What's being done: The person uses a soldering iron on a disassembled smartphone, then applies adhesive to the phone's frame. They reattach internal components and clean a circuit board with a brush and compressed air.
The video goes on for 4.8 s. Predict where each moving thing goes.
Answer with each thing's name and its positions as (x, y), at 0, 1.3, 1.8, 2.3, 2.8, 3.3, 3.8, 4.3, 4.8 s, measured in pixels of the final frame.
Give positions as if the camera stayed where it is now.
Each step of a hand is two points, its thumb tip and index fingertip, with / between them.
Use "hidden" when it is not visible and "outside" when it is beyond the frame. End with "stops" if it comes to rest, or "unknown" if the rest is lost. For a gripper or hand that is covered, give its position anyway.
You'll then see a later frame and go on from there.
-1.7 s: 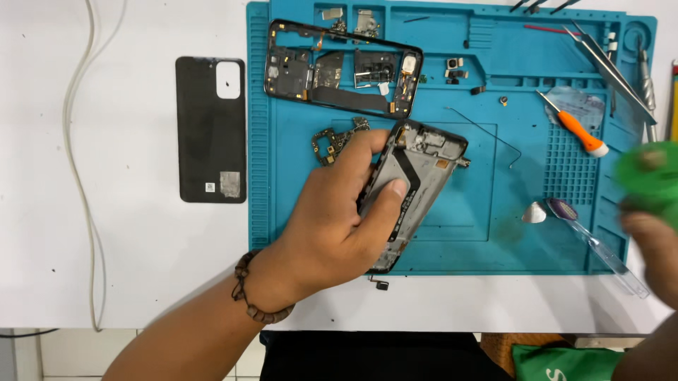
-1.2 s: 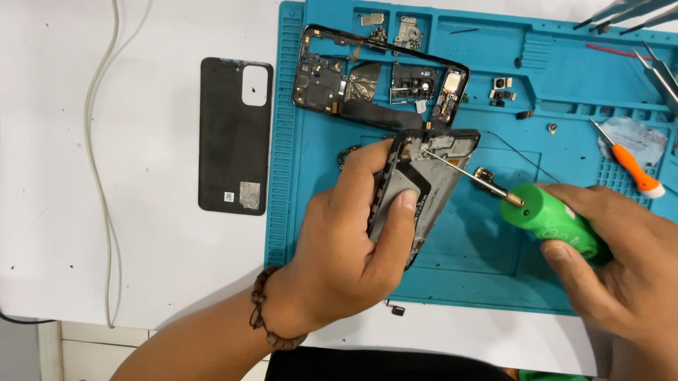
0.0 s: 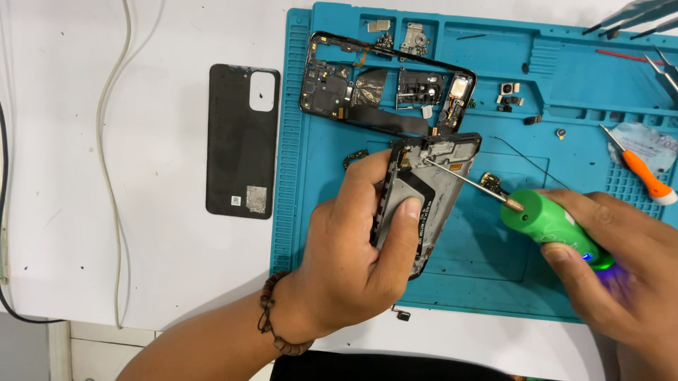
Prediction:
grey phone chassis with black flex cable: (425, 203) (425, 202) (435, 191) (442, 196) (435, 190) (440, 200) (438, 196) (434, 193) (429, 182)
green electric tool with metal tip: (551, 226) (550, 228) (572, 231) (582, 233) (582, 233) (587, 234) (580, 233) (579, 234) (575, 235)
left hand: (411, 207)/(407, 158) (412, 206)/(408, 158) (415, 211)/(415, 163) (415, 216)/(426, 163) (410, 209)/(415, 161) (411, 215)/(431, 175) (407, 213)/(424, 170) (406, 209)/(424, 167) (404, 196)/(416, 156)
right hand: (544, 247)/(536, 193) (545, 248)/(534, 197) (561, 253)/(553, 198) (568, 261)/(568, 194) (569, 259)/(569, 194) (578, 265)/(579, 197) (569, 263)/(571, 195) (569, 262)/(571, 195) (563, 260)/(574, 195)

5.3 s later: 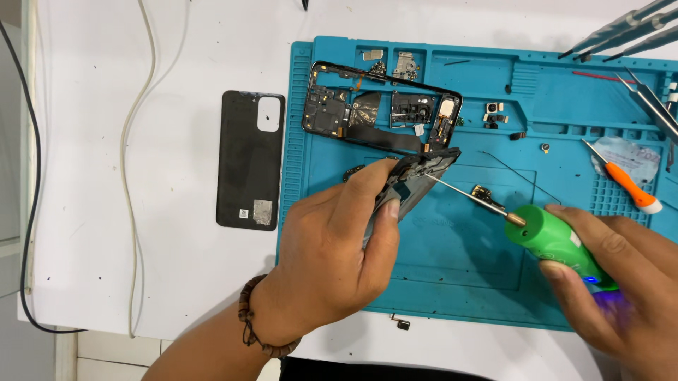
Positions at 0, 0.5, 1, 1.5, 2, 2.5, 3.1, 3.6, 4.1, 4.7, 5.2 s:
grey phone chassis with black flex cable: (411, 190) (408, 200) (409, 208) (412, 210) (413, 208) (409, 204) (409, 208) (408, 212) (408, 214) stops
left hand: (390, 206)/(394, 168) (389, 208)/(389, 169) (393, 211)/(394, 167) (395, 214)/(398, 168) (397, 214)/(401, 176) (394, 210)/(396, 171) (393, 211)/(397, 173) (393, 210)/(400, 171) (394, 211)/(401, 176) stops

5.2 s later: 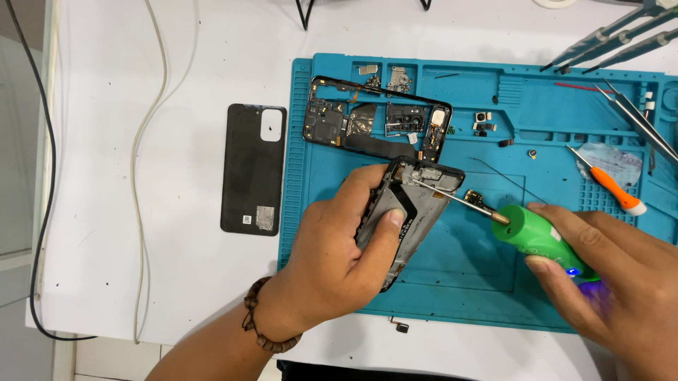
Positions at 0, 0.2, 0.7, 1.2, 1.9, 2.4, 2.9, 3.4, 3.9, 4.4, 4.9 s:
grey phone chassis with black flex cable: (407, 218) (408, 218) (404, 214) (410, 214) (421, 252) (421, 249) (430, 249) (430, 259) (443, 279) (467, 230) (437, 223)
green electric tool with metal tip: (541, 239) (542, 239) (544, 241) (553, 240) outside hidden hidden hidden hidden hidden outside
left hand: (393, 216)/(401, 178) (394, 213)/(402, 178) (392, 213)/(395, 178) (395, 212)/(401, 177) (429, 226)/(429, 192) (425, 226)/(420, 189) (434, 227)/(432, 189) (432, 237)/(435, 209) (447, 257)/(451, 223) (413, 231)/(424, 182) (424, 244)/(400, 180)
right hand: (531, 267)/(535, 203) (534, 261)/(535, 203) (537, 269)/(540, 205) (542, 268)/(553, 202) outside unknown

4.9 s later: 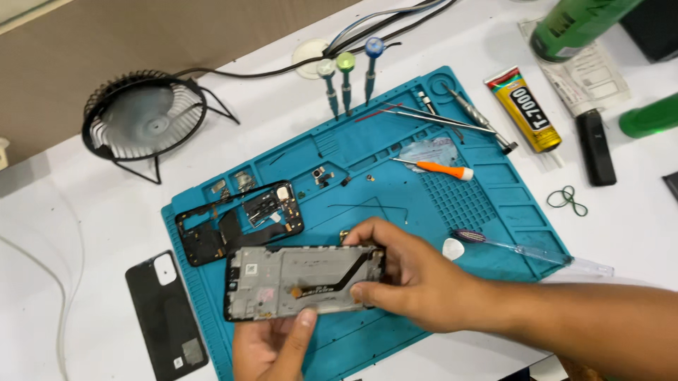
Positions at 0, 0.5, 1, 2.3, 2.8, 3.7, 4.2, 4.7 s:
grey phone chassis with black flex cable: (305, 282) (296, 286) (306, 277) (290, 296) (291, 293) (271, 279) (281, 280) (279, 280)
left hand: (306, 304)/(275, 258) (293, 295)/(240, 257) (296, 292)/(271, 249) (258, 303)/(261, 267) (277, 302)/(266, 263) (265, 299)/(239, 259) (276, 302)/(245, 259) (271, 301)/(240, 256)
right hand: (356, 286)/(352, 256) (355, 302)/(345, 285) (346, 300)/(342, 284) (349, 321)/(340, 315) (348, 322)/(335, 311) (348, 294)/(332, 283) (357, 288)/(349, 292) (357, 290)/(343, 289)

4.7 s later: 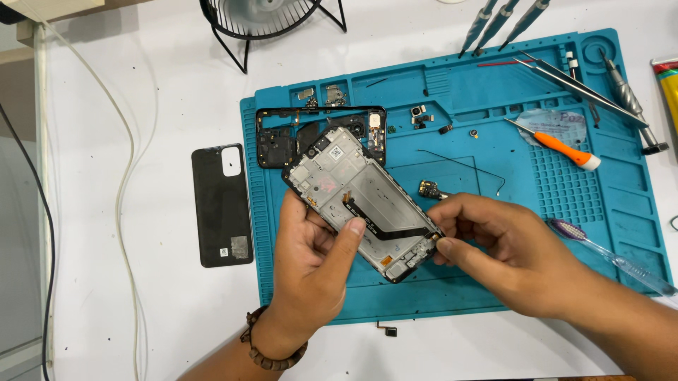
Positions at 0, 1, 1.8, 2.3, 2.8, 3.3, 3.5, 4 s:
grey phone chassis with black flex cable: (363, 205) (365, 205) (402, 274) (374, 256) (377, 270) (384, 270) (374, 262) (369, 257)
small round metal phone component: (472, 133) (472, 133) (472, 133) (472, 133) (472, 133) (462, 172) (457, 189) (445, 232)
left hand: (357, 222)/(331, 167) (357, 229)/(324, 172) (401, 257)/(400, 236) (372, 224)/(376, 203) (380, 251)/(397, 221) (384, 263)/(398, 227) (417, 303)/(410, 230) (405, 280)/(406, 216)
right hand: (442, 242)/(422, 237) (445, 239)/(424, 215) (475, 201)/(465, 158) (440, 209)/(444, 193) (502, 151)/(510, 118) (485, 144)/(482, 137) (488, 148)/(493, 142) (450, 238)/(455, 234)

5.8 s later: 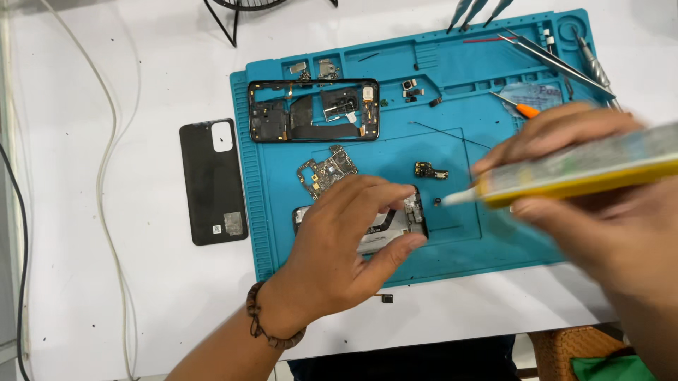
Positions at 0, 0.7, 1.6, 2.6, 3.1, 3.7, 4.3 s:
yellow T-7000 glue tube: (588, 166) (515, 191) (491, 153) (477, 166) stops
white glue tube cap: (459, 198) (402, 224) (387, 208) (392, 223) stops
left hand: (417, 236)/(409, 199) (412, 219)/(409, 213) (395, 202)/(386, 208) (397, 221)/(383, 225) stops
right hand: (532, 194)/(544, 140) (458, 245)/(452, 198) (441, 186)/(442, 175) (422, 198)/(426, 185) (421, 196)/(427, 190) (425, 192)/(429, 186) (424, 196)/(426, 184)

